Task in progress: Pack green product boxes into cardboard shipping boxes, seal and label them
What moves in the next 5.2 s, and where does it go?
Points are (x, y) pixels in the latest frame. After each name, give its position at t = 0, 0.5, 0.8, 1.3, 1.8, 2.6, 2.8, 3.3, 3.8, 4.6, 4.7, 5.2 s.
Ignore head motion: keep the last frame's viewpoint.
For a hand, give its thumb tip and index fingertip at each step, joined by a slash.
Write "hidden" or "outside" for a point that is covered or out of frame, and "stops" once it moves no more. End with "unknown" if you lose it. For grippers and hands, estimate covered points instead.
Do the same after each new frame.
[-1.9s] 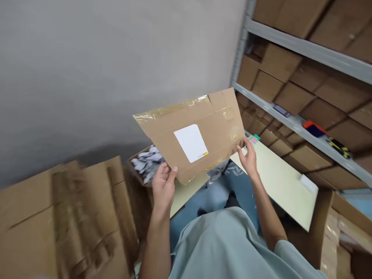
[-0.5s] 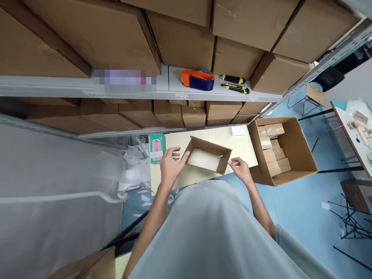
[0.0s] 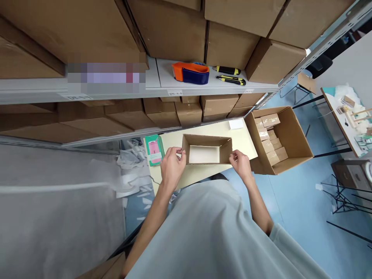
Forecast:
small brown cardboard shipping box with white label: (207, 150) (213, 141) (217, 138) (218, 140) (217, 142) (216, 141) (221, 140) (220, 136) (218, 145) (221, 144) (222, 143) (228, 144)
left hand: (184, 152)/(183, 153) (186, 155)/(184, 157) (196, 157)/(191, 157) (193, 157)/(177, 146) (192, 152)/(190, 148) (192, 148)/(188, 146) (196, 147)/(192, 144) (194, 140)/(189, 139) (192, 155)/(187, 153) (197, 150)/(193, 148) (197, 149)/(193, 148) (195, 133)/(193, 128)
right hand: (231, 156)/(231, 158) (225, 148)/(226, 146) (220, 151)/(218, 147) (225, 146)/(223, 137) (224, 144)/(221, 142) (226, 143)/(223, 142) (230, 141)/(227, 141) (227, 135)/(225, 134) (227, 144)/(224, 144) (228, 144)/(225, 143) (227, 143)/(224, 142) (223, 132)/(221, 129)

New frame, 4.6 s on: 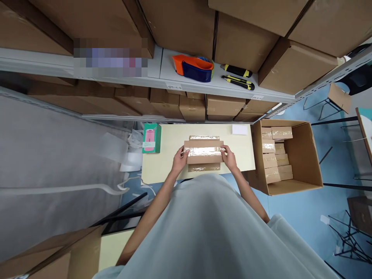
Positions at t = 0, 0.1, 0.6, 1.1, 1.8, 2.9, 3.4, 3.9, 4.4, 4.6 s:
orange and blue tape dispenser: (194, 68) (194, 68) (194, 68) (192, 69) (197, 92) (207, 160) (207, 161) (210, 165) (209, 167) (207, 167)
left hand: (189, 149)/(187, 145) (189, 149)/(187, 145) (186, 133)/(186, 126) (186, 73)/(189, 74) (194, 112)/(194, 108) (195, 158)/(198, 152) (193, 162)/(198, 153) (191, 176)/(198, 167) (191, 182)/(197, 174) (190, 182)/(196, 177)
right hand: (222, 150)/(220, 148) (222, 150)/(220, 148) (218, 138)/(217, 133) (196, 76)/(197, 67) (194, 97)/(196, 96) (205, 171)/(205, 163) (207, 174)/(207, 170) (211, 174)/(209, 172) (213, 175)/(209, 173) (212, 175)/(208, 175)

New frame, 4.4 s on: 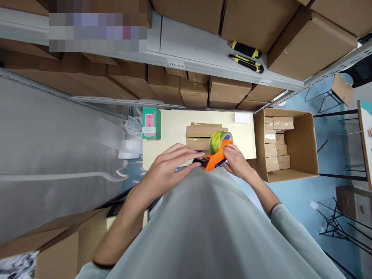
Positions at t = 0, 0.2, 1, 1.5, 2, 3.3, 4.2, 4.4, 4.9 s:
orange and blue tape dispenser: (214, 152) (213, 152) (206, 153) (222, 141) (218, 136) stops
left hand: (200, 163)/(206, 156) (199, 163)/(204, 159) (196, 146)/(194, 148) (178, 136)/(175, 137) (178, 136)/(177, 136) (209, 152)/(195, 127) unknown
right hand: (218, 159)/(215, 158) (217, 160)/(214, 160) (205, 160)/(210, 155) (219, 146)/(229, 146) (213, 140)/(224, 140) (214, 142)/(225, 140) stops

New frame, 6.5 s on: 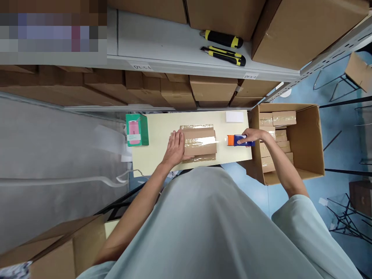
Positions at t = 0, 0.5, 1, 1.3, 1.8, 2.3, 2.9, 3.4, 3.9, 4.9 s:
orange and blue tape dispenser: (239, 140) (230, 140) (230, 128) (204, 93) (156, 32) (162, 39) stops
left hand: (197, 156)/(183, 133) (198, 153)/(183, 132) (211, 145)/(209, 128) (195, 112)/(199, 98) (162, 64)/(159, 43) (168, 112)/(165, 96) (202, 154)/(203, 141) (206, 156)/(208, 143) (186, 147)/(173, 134) (171, 142)/(176, 142)
right hand: (234, 147)/(243, 146) (226, 145)/(230, 143) (228, 133)/(235, 128) (206, 104)/(209, 97) (166, 42)/(169, 35) (176, 59)/(179, 36) (208, 144)/(214, 134) (207, 141)/(215, 134) (210, 140)/(214, 134) unknown

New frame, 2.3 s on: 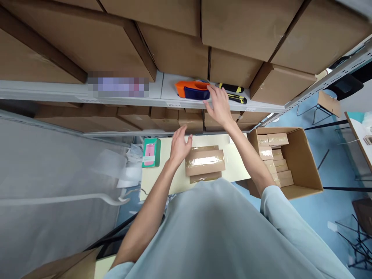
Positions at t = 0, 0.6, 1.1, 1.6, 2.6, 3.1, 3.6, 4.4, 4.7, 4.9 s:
small brown cardboard shipping box with white label: (205, 164) (205, 161) (204, 162) (204, 163) (203, 163) (201, 151) (202, 156) (199, 149) (201, 154) (201, 156)
left hand: (190, 136)/(188, 125) (213, 171)/(213, 160) (215, 173)/(217, 161) (198, 165)/(187, 155) (186, 161)/(189, 162) (174, 159)/(181, 156) (179, 164)/(186, 167) (174, 156)/(179, 158) (179, 160)/(182, 163) (180, 157)/(178, 157)
right hand: (203, 102)/(205, 89) (218, 162)/(222, 153) (217, 160)/(222, 154) (219, 158)/(220, 153) unknown

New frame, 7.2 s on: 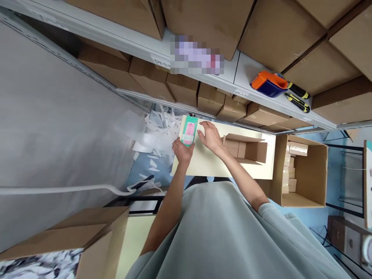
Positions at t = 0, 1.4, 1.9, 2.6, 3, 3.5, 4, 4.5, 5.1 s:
small brown cardboard shipping box with white label: (243, 150) (202, 192) outside outside outside stops
left hand: (193, 143)/(181, 137) (168, 222)/(158, 214) outside outside outside outside outside outside outside
right hand: (197, 130)/(197, 123) (228, 166)/(229, 164) (142, 243)/(149, 235) outside/(106, 263) outside outside outside outside outside

